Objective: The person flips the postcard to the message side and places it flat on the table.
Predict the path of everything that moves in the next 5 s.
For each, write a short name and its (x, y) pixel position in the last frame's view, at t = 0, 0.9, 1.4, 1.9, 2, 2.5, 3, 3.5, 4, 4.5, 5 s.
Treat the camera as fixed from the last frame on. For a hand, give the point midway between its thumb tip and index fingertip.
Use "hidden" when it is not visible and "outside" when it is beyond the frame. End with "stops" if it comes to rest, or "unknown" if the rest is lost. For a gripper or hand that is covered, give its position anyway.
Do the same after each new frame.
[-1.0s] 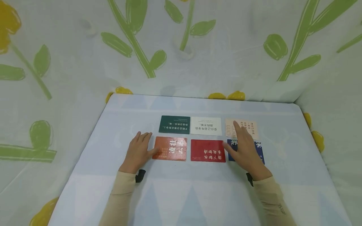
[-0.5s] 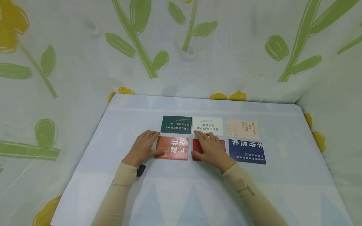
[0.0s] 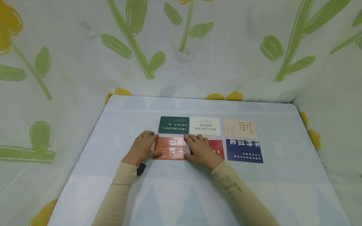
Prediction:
left hand: (159, 145) (157, 145) (156, 142) (150, 144) (150, 145) (151, 147) (152, 146) (152, 145) (151, 145) (150, 147) (155, 149)

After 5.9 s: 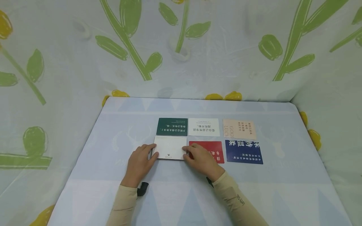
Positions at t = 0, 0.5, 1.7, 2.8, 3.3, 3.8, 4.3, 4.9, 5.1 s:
left hand: (154, 150) (153, 151) (175, 147) (192, 149) stops
right hand: (182, 154) (183, 153) (210, 146) (223, 148) (218, 150) (217, 148) (218, 146) (223, 146) (223, 148)

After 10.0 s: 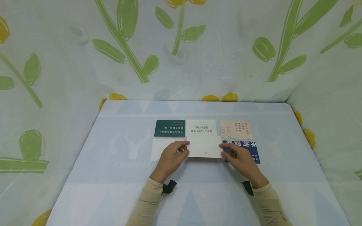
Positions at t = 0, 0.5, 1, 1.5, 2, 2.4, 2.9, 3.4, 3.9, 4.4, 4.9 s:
left hand: (187, 148) (190, 152) (189, 152) (188, 151) (191, 149) (199, 148) (220, 148) (227, 146) stops
right hand: (220, 151) (219, 154) (218, 154) (222, 152) (236, 148) (249, 150) (260, 148) (264, 148) (261, 147) (256, 149) (253, 150)

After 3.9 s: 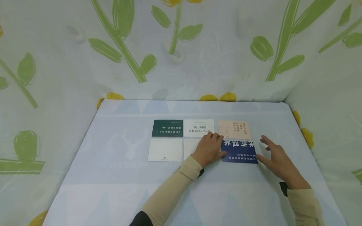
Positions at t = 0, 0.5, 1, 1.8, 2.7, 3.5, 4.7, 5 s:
right hand: (259, 146) (253, 148) (250, 150) (255, 144) (256, 150) (258, 151) (261, 148) (261, 148)

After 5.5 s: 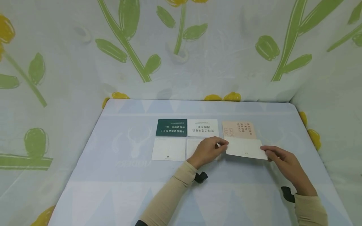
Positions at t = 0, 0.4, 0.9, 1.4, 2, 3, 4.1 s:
left hand: (227, 146) (228, 149) (226, 150) (225, 150) (222, 145) (228, 127) (228, 128)
right hand: (264, 150) (260, 152) (255, 155) (255, 155) (259, 152) (261, 136) (251, 128)

